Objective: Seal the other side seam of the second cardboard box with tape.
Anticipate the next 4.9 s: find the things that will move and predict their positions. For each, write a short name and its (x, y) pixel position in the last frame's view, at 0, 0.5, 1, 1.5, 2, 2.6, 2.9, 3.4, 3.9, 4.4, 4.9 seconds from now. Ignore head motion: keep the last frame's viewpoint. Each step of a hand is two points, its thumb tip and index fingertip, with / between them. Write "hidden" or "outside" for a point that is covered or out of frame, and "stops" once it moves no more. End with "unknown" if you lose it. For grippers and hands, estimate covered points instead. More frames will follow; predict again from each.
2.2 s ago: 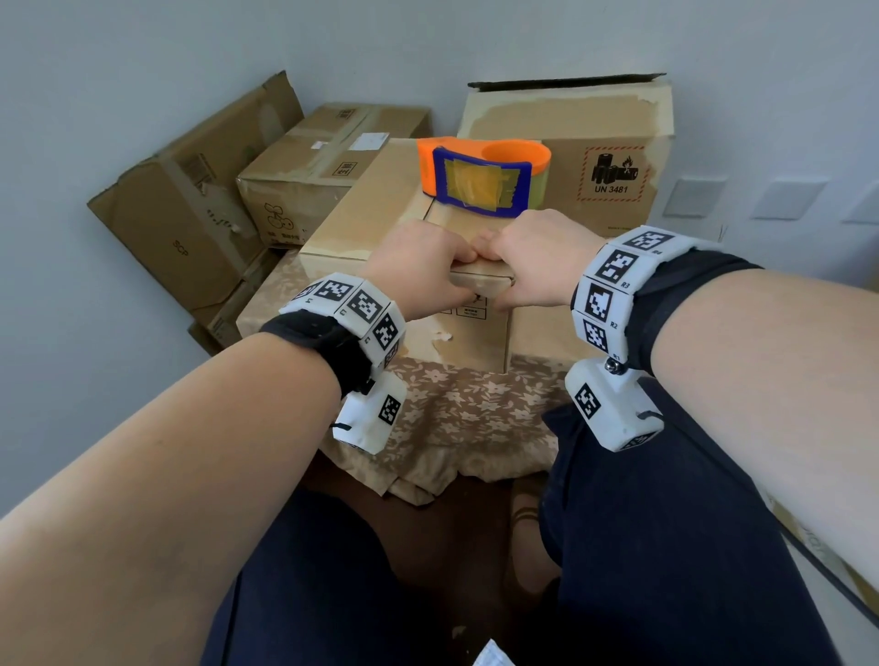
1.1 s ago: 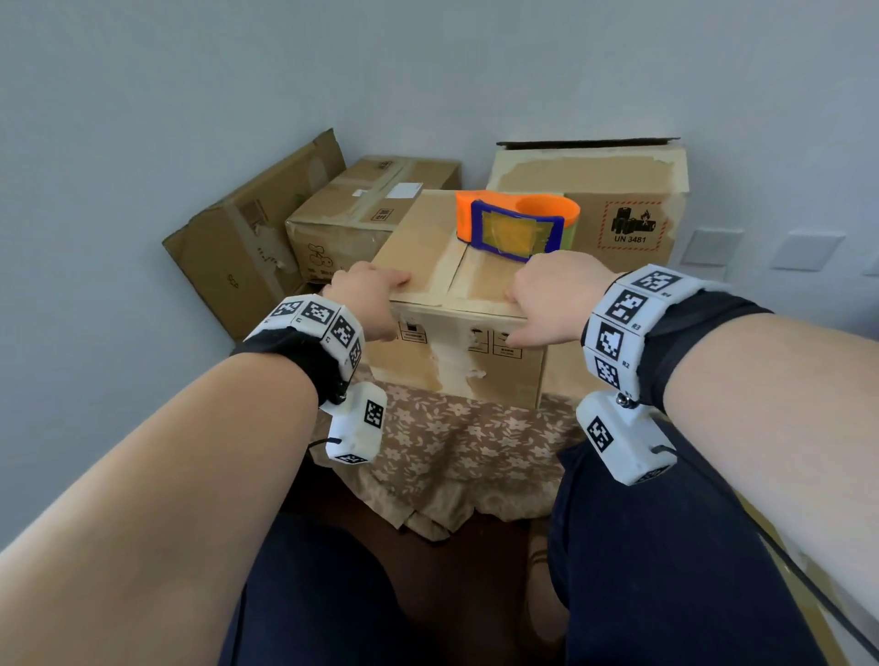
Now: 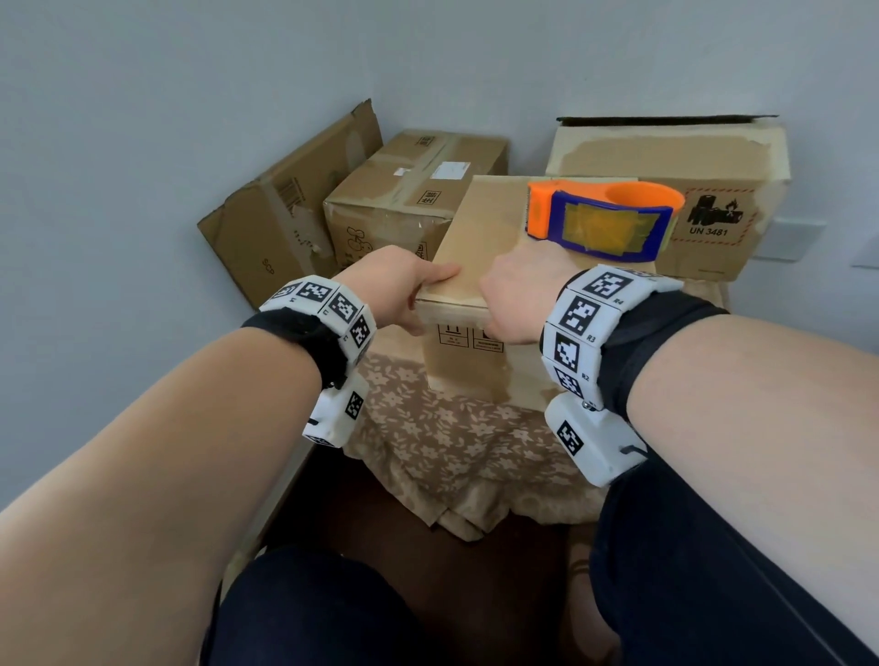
left hand: (425, 330)/(459, 258) (434, 316)/(450, 268) (438, 301)/(448, 277) (444, 288)/(444, 281) (479, 296)/(453, 277) (494, 316)/(451, 281) (485, 319)/(448, 284) (479, 325)/(449, 285) (439, 326)/(468, 269) (431, 346)/(461, 263) (513, 300)/(445, 290)
right hand: (488, 309)/(508, 307) (486, 310)/(510, 307) (481, 316)/(517, 310) (487, 280)/(529, 300) (487, 289)/(501, 284) (484, 305)/(496, 276) (484, 312)/(506, 285) (478, 314)/(510, 290) (479, 316)/(510, 292) (479, 315)/(504, 286) (542, 273)/(582, 310)

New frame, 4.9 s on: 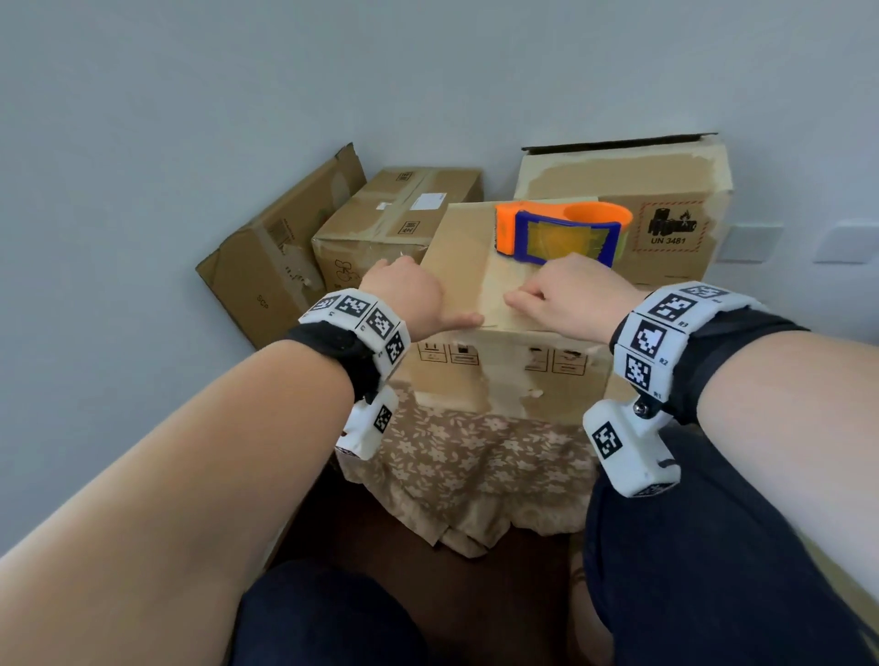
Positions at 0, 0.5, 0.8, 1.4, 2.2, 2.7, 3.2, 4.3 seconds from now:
left hand: (484, 315)/(424, 311) (584, 327)/(556, 302) (583, 336)/(554, 297) (581, 348)/(530, 313) (613, 333)/(544, 310) (609, 359)/(557, 293) (591, 352)/(558, 283) (497, 347)/(471, 266)
right hand: (506, 289)/(546, 320) (563, 302)/(568, 317) (567, 296)/(584, 321) (583, 284)/(560, 304) (595, 265)/(564, 273) (591, 276)/(566, 296) (569, 312)/(558, 280) (554, 338)/(553, 286)

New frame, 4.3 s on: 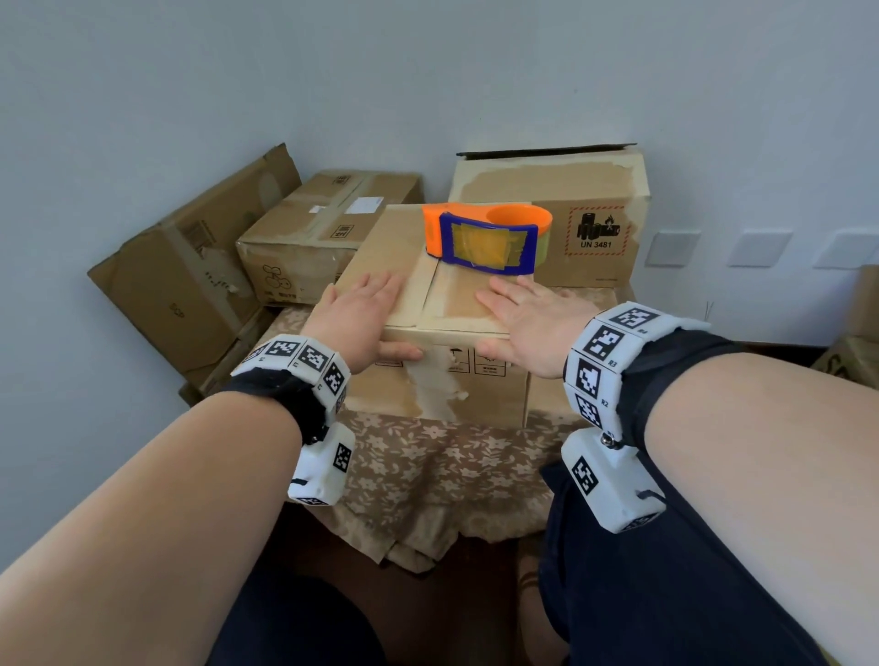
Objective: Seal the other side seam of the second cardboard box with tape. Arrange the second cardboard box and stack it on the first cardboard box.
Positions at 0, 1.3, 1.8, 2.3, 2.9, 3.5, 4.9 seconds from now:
orange and blue tape dispenser: (488, 239) (488, 239) (488, 239) (488, 239) (453, 245) (577, 232) (579, 306)
left hand: (424, 352)/(398, 269) (327, 333)/(365, 279) (316, 309)/(360, 284) (316, 327)/(366, 279) (407, 305)/(382, 286) (432, 292)/(401, 304) (348, 306)/(300, 306)
right hand: (478, 340)/(478, 288) (494, 367)/(476, 288) (498, 350)/(478, 293) (505, 343)/(473, 294) (476, 276)/(445, 254) (577, 259)/(578, 224) (471, 307)/(481, 334)

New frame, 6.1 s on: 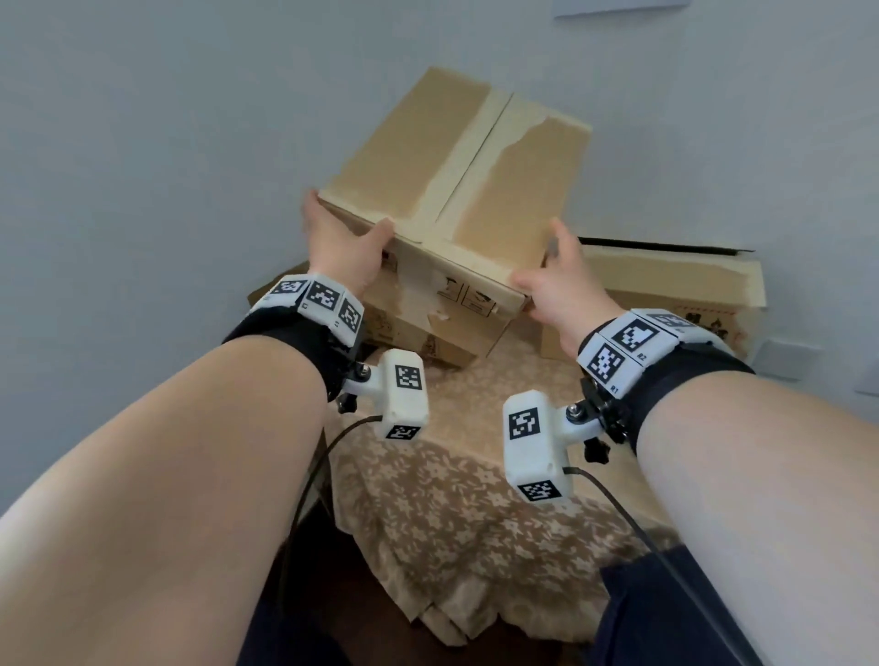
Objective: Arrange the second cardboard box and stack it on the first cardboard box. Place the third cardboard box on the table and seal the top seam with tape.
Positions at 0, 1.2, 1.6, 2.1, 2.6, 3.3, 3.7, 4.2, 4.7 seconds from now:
taped PICO cardboard box: (453, 213) (448, 229) stops
orange and blue tape dispenser: (673, 407) (673, 407) (673, 407) (673, 407) (683, 423) (738, 400) (733, 387) (777, 398) (799, 372)
PICO cardboard box with loose flaps: (666, 291) (666, 291) (666, 291) (666, 291) (666, 291) (633, 307) (627, 311) (647, 328) (608, 373)
left hand: (399, 230)/(328, 187) (418, 255)/(426, 209) (433, 252)/(435, 199) (535, 311)/(527, 275) (588, 348)/(578, 316) (591, 286)/(558, 273) (585, 282)/(556, 290) (576, 300)/(577, 310) (534, 348)/(526, 365)
right hand: (504, 283)/(543, 221) (454, 257)/(485, 218) (471, 267)/(483, 233) (634, 366)/(635, 379) (654, 420)/(682, 415) (738, 353)/(740, 352) (726, 349)/(755, 330) (775, 350)/(785, 357) (814, 298)/(836, 312)

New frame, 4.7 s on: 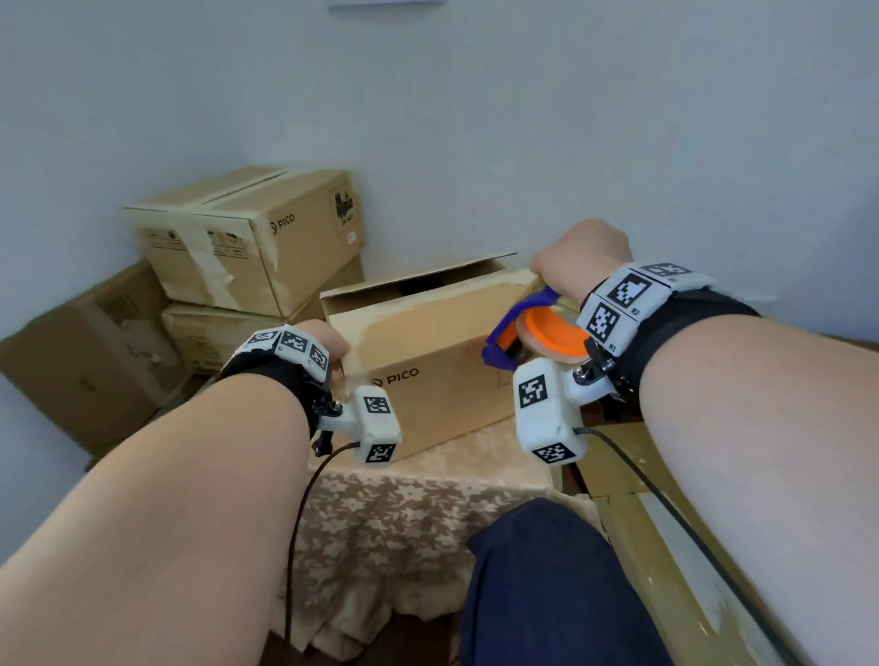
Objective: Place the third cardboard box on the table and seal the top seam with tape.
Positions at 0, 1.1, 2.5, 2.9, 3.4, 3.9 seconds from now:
orange and blue tape dispenser: (538, 332) (426, 353) (375, 331) (345, 308) (292, 316) (298, 321)
PICO cardboard box with loose flaps: (433, 357) (391, 398) (336, 388) (332, 391) (316, 405) (320, 403)
left hand: (343, 350)/(342, 367) (335, 373)/(314, 345) (291, 424)/(268, 340) (252, 435)/(258, 339) (225, 438)/(244, 343) (203, 328)/(210, 335)
right hand: (548, 265)/(558, 275) (427, 297)/(463, 323) (359, 273)/(382, 309) (330, 264)/(356, 294) (288, 267)/(306, 304) (292, 274)/(320, 306)

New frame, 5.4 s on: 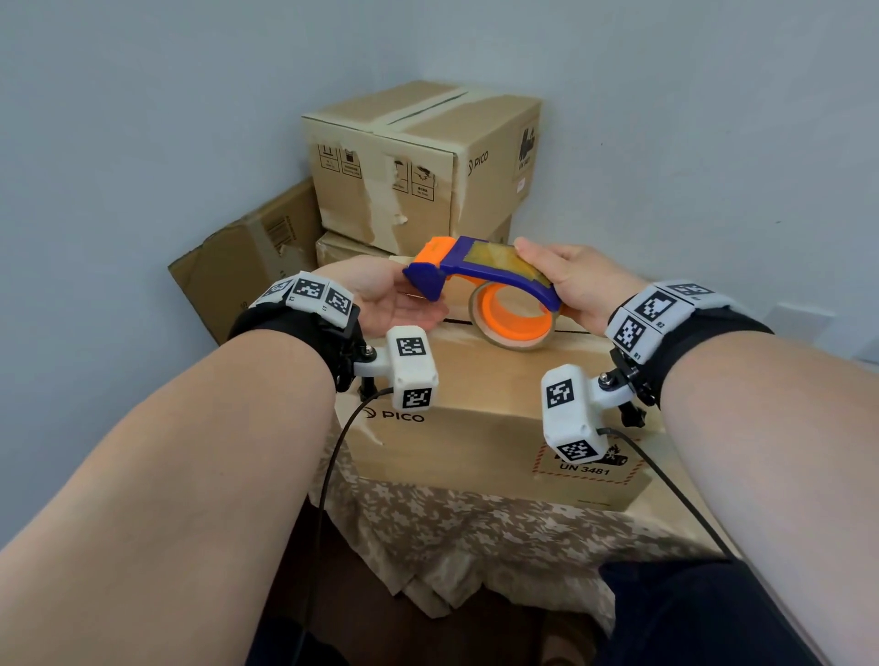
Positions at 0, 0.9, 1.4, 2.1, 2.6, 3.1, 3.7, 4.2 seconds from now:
orange and blue tape dispenser: (490, 286) (495, 285) (496, 285) (497, 285) (494, 282) (472, 278) stops
left hand: (420, 282)/(439, 298) (429, 280)/(446, 289) (429, 282)/(445, 288) (435, 284)/(447, 288) (429, 279)/(438, 277) (393, 288)/(412, 285) (396, 296)/(408, 295) (354, 284)/(359, 287)
right hand: (506, 243)/(506, 275) (514, 245)/(512, 276) (514, 244)/(511, 276) (519, 245)/(509, 276) (513, 246)/(507, 279) (470, 234)/(483, 262) (460, 241)/(480, 263) (456, 233)/(475, 261)

